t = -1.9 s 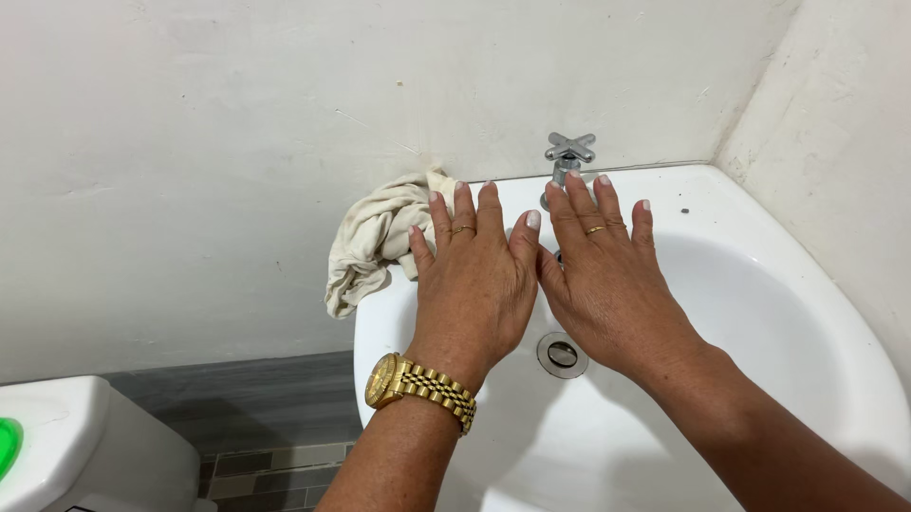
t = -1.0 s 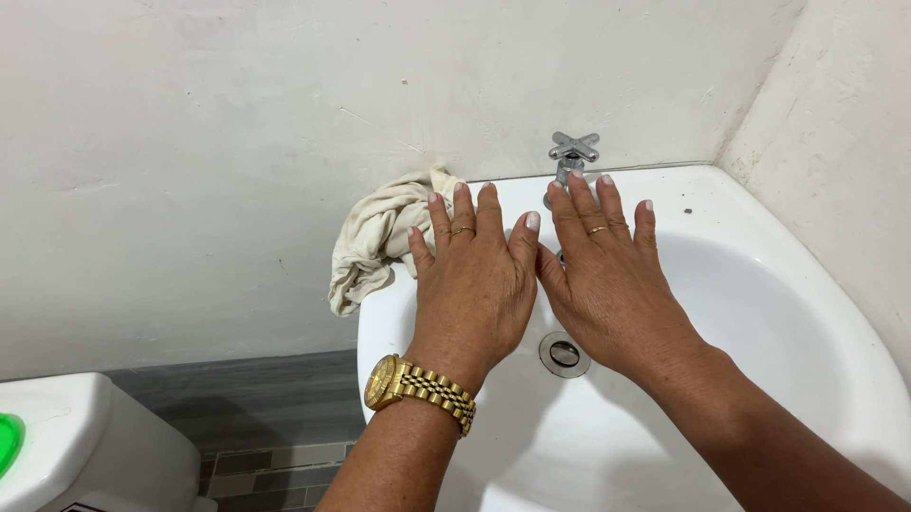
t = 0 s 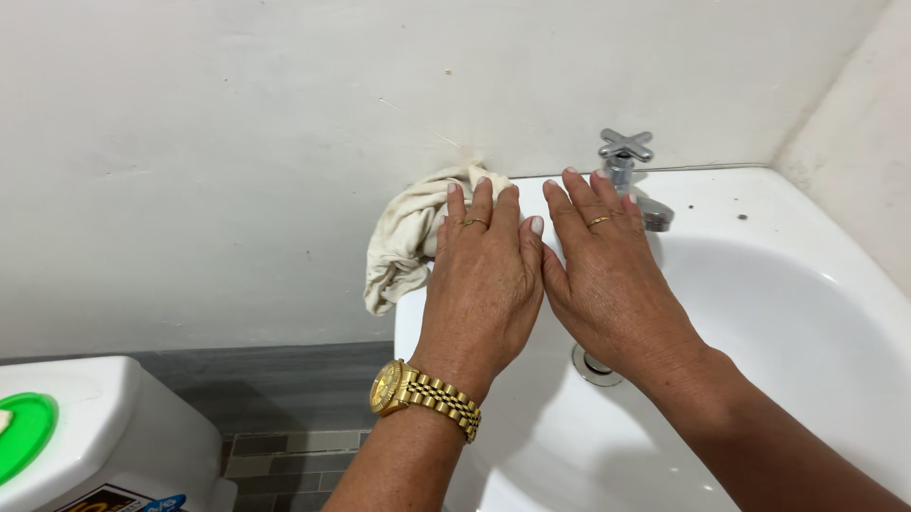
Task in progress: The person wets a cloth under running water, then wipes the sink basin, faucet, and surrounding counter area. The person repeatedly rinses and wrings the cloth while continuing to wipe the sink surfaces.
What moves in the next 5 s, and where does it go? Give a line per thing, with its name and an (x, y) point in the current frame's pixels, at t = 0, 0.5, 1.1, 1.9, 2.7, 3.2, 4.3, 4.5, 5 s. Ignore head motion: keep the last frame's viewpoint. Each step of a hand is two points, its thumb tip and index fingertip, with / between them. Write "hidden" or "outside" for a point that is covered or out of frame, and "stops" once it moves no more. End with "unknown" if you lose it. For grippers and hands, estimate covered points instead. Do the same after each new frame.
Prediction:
off-white stained cloth: (413, 230) (413, 230) (494, 206) (556, 247) (590, 348) (632, 331) (636, 330) (632, 336) (620, 349)
chrome cross-shaped faucet handle: (625, 145) (625, 145) (625, 145) (625, 145) (625, 145) (634, 146) (637, 143) (653, 143) (653, 143)
left hand: (533, 225)/(511, 198) (466, 227)/(442, 194) (443, 236)/(451, 188) (511, 224)/(515, 158) (570, 279)/(580, 266) (632, 282)/(637, 271) (650, 273)/(650, 266) (645, 273)/(638, 273) (671, 285)/(649, 284)
right hand: (540, 245)/(554, 190) (473, 239)/(475, 179) (526, 183)/(518, 160) (620, 180)/(577, 197) (662, 279)/(666, 280) (621, 158)/(645, 132) (620, 173)/(598, 160) (646, 175)/(634, 134) (632, 336)/(624, 308)

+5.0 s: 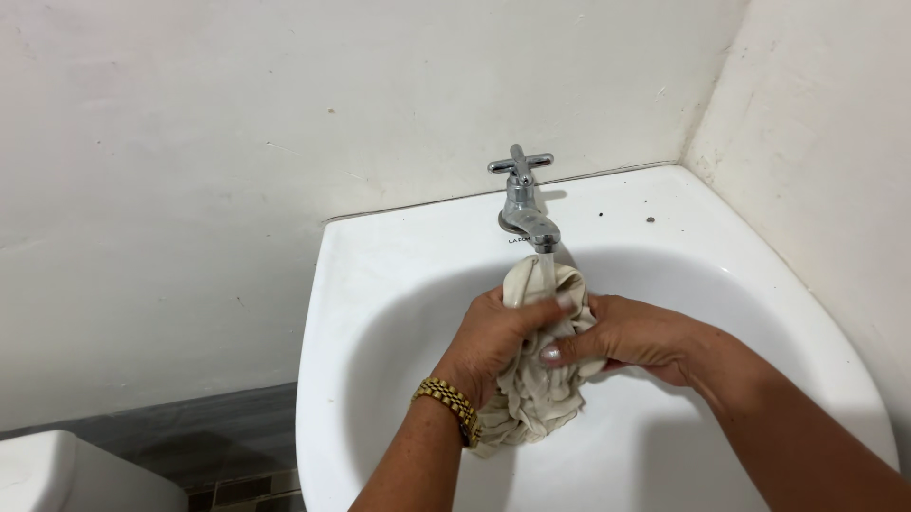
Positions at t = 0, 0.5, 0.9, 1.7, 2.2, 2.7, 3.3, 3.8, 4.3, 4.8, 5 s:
off-white stained cloth: (538, 367) (555, 361) (559, 360) (558, 339) (575, 368) (562, 366) (546, 368) (553, 363) (551, 375) (562, 400) (565, 388)
left hand: (566, 302)/(559, 299) (539, 298)/(539, 321) (528, 330)/(523, 322) (494, 270)/(515, 277) (527, 303)/(562, 323) (529, 367)/(495, 366) (551, 306)/(534, 303) (570, 324)/(561, 329) (507, 299)/(543, 303) (526, 295)/(550, 304) (547, 302)/(558, 327)
right hand: (542, 355)/(548, 322) (566, 256)/(557, 280) (560, 266)/(560, 279) (570, 261)/(554, 271) (546, 267)/(553, 324) (540, 315)/(540, 313) (558, 372)/(537, 315) (555, 305)/(551, 285) (543, 299)/(521, 320) (525, 277)/(530, 299) (561, 305)/(578, 327)

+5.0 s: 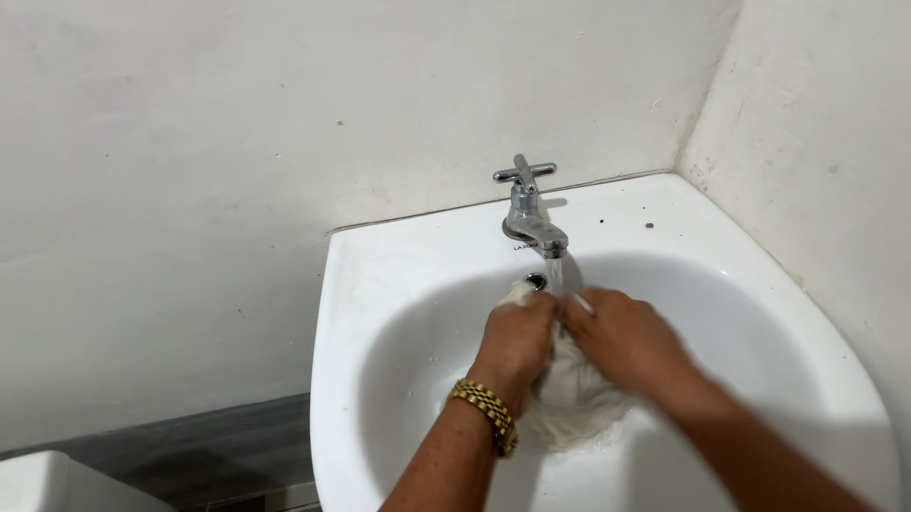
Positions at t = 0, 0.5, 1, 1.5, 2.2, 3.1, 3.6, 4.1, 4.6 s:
off-white stained cloth: (569, 381) (551, 369) (564, 381) (573, 368) (566, 372) (563, 409) (573, 356) (576, 371) (572, 371)
left hand: (550, 297)/(560, 322) (537, 279)/(546, 306) (526, 290)/(563, 297) (577, 319)/(568, 339) (529, 306)/(540, 307) (528, 294)/(555, 293) (506, 293)/(504, 312) (535, 291)/(572, 300) (568, 320)/(580, 284)
right hand: (563, 300)/(579, 322) (574, 336)/(562, 343) (521, 277)/(528, 305) (576, 238)/(597, 264) (573, 316)/(568, 332) (532, 294)/(531, 310) (615, 321)/(625, 315) (538, 270)/(545, 312) (568, 333)/(558, 299)

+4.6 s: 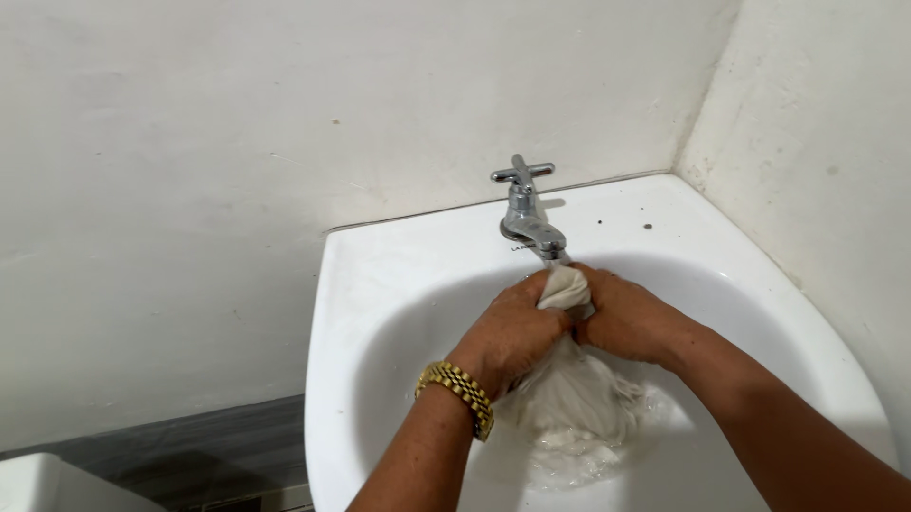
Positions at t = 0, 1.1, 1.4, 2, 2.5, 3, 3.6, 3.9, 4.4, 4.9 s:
off-white stained cloth: (569, 370) (564, 328) (567, 386) (607, 281) (577, 316) (567, 326) (565, 334) (552, 297) (565, 292) (567, 334)
left hand: (566, 319)/(577, 283) (473, 287)/(464, 268) (555, 301)/(562, 284) (596, 353)/(581, 326) (559, 298)/(530, 234) (537, 252)/(545, 287) (548, 270)/(551, 293) (592, 295)/(537, 283) (605, 287)/(546, 277) (535, 280)/(554, 297)
right hand: (566, 332)/(555, 299) (621, 258)/(629, 241) (521, 342)/(516, 307) (643, 162)/(628, 190) (593, 269)/(558, 289) (561, 246)/(551, 277) (567, 269)/(546, 293) (587, 270)/(539, 302) (573, 259)/(544, 280) (560, 274)/(551, 280)

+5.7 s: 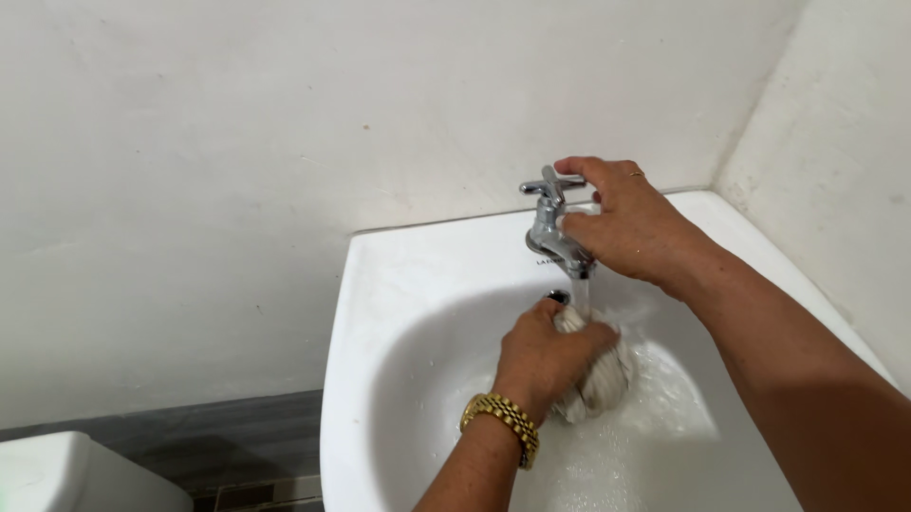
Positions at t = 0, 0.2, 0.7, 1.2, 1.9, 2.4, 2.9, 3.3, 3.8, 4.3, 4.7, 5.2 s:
off-white stained cloth: (598, 370) (596, 366) (597, 360) (586, 351) (603, 346) (575, 370) (542, 395) (504, 363) (492, 376) (506, 376) (501, 380) (495, 373)
left hand: (610, 331)/(581, 323) (611, 337)/(583, 319) (612, 322)/(588, 315) (591, 306)/(569, 306) (603, 292)/(592, 300) (549, 311)/(575, 321) (565, 320)/(588, 353) (461, 310)/(484, 337) (450, 321)/(479, 341) (462, 323)/(486, 340) (457, 320)/(483, 337) (454, 315)/(470, 333)
right hand: (568, 227)/(565, 170) (555, 218)/(554, 184) (529, 215)/(582, 183) (527, 211)/(562, 182) (612, 273)/(572, 295) (576, 292)/(575, 313) (529, 320)/(560, 341) (572, 377)/(571, 364) (553, 409)/(555, 392) (537, 414)/(546, 395) (563, 402)/(561, 378) (565, 411)/(572, 400)

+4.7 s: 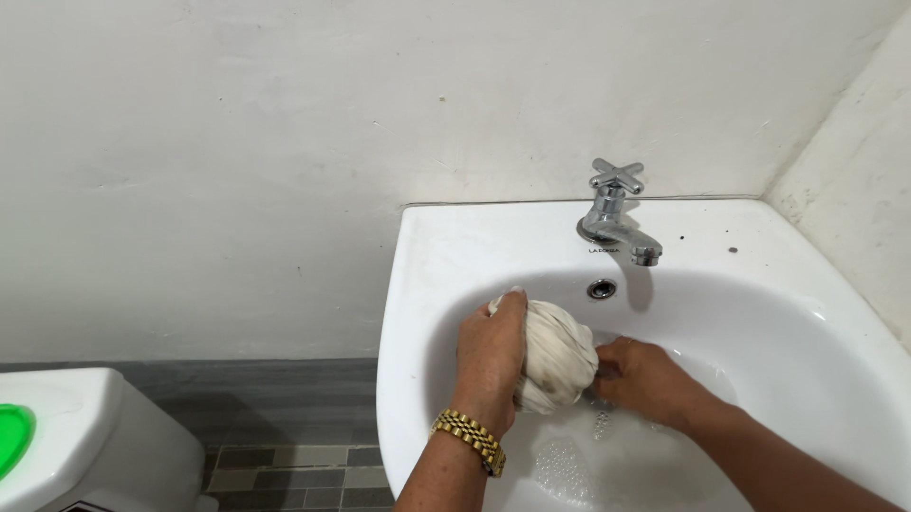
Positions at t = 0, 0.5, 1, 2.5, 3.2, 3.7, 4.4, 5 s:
off-white stained cloth: (551, 353) (544, 346) (542, 343) (575, 322) (650, 285) (613, 289) (600, 239) (610, 262)
left hand: (514, 291)/(533, 311) (510, 286)/(519, 307) (507, 286)/(520, 304) (549, 249)/(576, 264) (648, 302)/(599, 295) (635, 219)/(627, 245) (498, 156)/(507, 162) (482, 193)/(456, 224)
right hand: (593, 385)/(591, 363) (595, 394)/(601, 385) (597, 387)/(593, 378) (616, 276)/(577, 274) (705, 232)/(685, 220) (653, 177)/(636, 206) (717, 152)/(669, 174) (777, 145)/(713, 181)

